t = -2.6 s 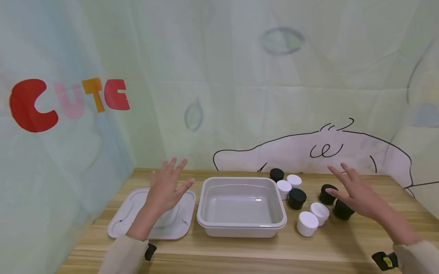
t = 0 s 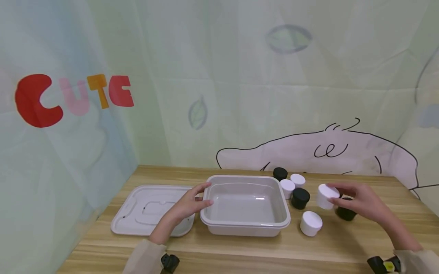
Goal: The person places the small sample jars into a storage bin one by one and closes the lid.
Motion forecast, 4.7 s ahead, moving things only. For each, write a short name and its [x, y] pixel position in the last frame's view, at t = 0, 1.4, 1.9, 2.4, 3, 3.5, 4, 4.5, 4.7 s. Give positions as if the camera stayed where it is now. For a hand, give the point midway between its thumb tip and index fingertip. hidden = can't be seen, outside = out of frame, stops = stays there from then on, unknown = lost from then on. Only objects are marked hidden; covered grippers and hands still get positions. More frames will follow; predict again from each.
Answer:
small white jar: [327, 196] [268, 198] [262, 208] [264, 214] [267, 215] stops
right hand: [318, 192] [259, 194] [254, 205] [255, 212] [260, 209] [280, 198] [298, 209] [299, 217] [298, 218]

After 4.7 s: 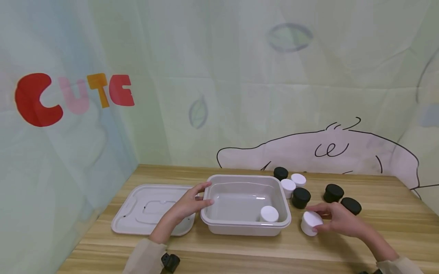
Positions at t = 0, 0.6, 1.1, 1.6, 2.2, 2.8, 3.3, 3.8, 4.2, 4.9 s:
small white jar: [311, 223] [313, 216] [307, 201] [286, 194] [262, 195] [250, 208] [251, 213] stops
right hand: [299, 218] [303, 211] [296, 197] [276, 189] [250, 192] [238, 204] [240, 211] [243, 213] [254, 198] [308, 188]

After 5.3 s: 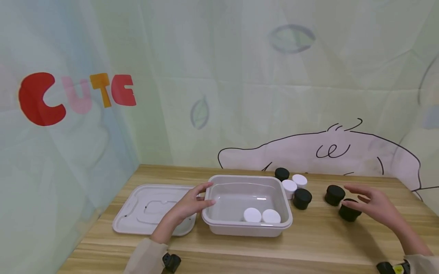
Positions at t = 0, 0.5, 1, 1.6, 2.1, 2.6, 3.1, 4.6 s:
small black jar: [350, 210] [351, 209] [351, 210] [350, 198] [332, 192] [302, 189] [272, 191] [234, 212]
right hand: [332, 193] [335, 201] [336, 203] [334, 192] [316, 185] [287, 183] [259, 186] [221, 209]

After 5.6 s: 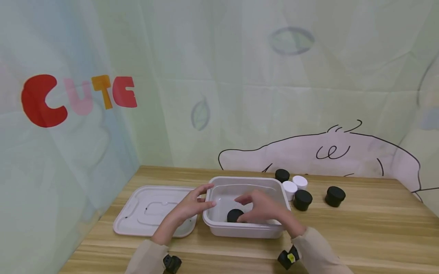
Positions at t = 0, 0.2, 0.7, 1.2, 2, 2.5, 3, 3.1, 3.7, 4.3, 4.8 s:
small black jar: [302, 200] [302, 200] [302, 200] [302, 200] [304, 200] [309, 190] [297, 187] [294, 187] [261, 191] [228, 198] [219, 210]
right hand: [228, 208] [242, 196] [283, 184] [290, 194] [292, 195] [297, 185] [285, 181] [282, 181] [249, 186] [217, 193] [207, 207]

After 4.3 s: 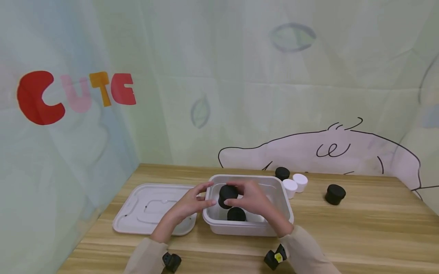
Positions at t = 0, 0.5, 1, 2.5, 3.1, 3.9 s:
small black jar: [228, 196] [220, 208] [219, 212] stops
right hand: [217, 192] [207, 205] [207, 212] [289, 175] [319, 177] [322, 187]

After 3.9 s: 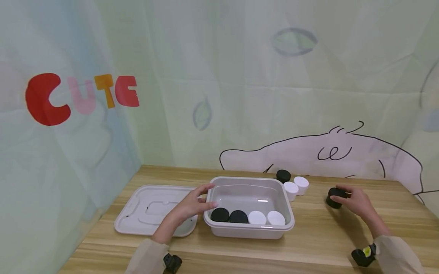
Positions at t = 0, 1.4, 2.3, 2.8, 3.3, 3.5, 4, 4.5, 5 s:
small black jar: [336, 197] [288, 182] [268, 198] [267, 203] [270, 205] stops
right hand: [323, 190] [277, 178] [255, 194] [255, 200] [257, 202] [261, 192] [286, 177] [282, 184] [280, 186]

